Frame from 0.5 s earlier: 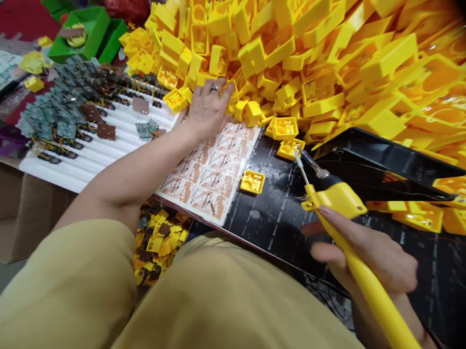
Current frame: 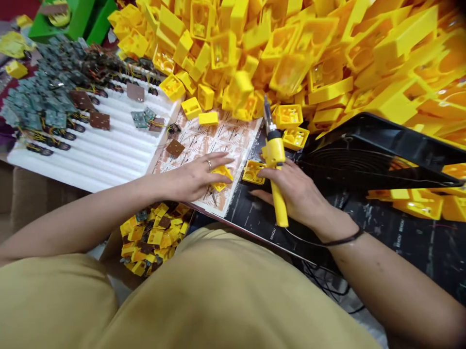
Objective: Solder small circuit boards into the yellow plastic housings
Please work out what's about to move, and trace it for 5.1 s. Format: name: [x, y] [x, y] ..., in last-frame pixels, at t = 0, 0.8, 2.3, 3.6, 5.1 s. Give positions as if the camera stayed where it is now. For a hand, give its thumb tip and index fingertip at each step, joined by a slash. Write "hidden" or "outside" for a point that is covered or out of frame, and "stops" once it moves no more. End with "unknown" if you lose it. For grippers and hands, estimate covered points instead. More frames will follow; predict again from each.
yellow soldering iron: [275, 165] [287, 193] [284, 183] [281, 200] [306, 247]
yellow plastic housing: [254, 173] [260, 204] [267, 197] hidden [286, 202]
yellow plastic housing: [221, 177] [235, 191] [258, 196] stops
small wired circuit board: [175, 148] [175, 148] [169, 133] [229, 211] hidden
left hand: [208, 183]/[229, 184] [228, 200]/[237, 188] [166, 121]/[168, 126] [248, 192]/[243, 192] [225, 193]/[226, 194]
right hand: [256, 189]/[260, 178] [263, 212]/[267, 199] [262, 204]/[260, 195] [243, 209]/[258, 196] [296, 256]/[301, 243]

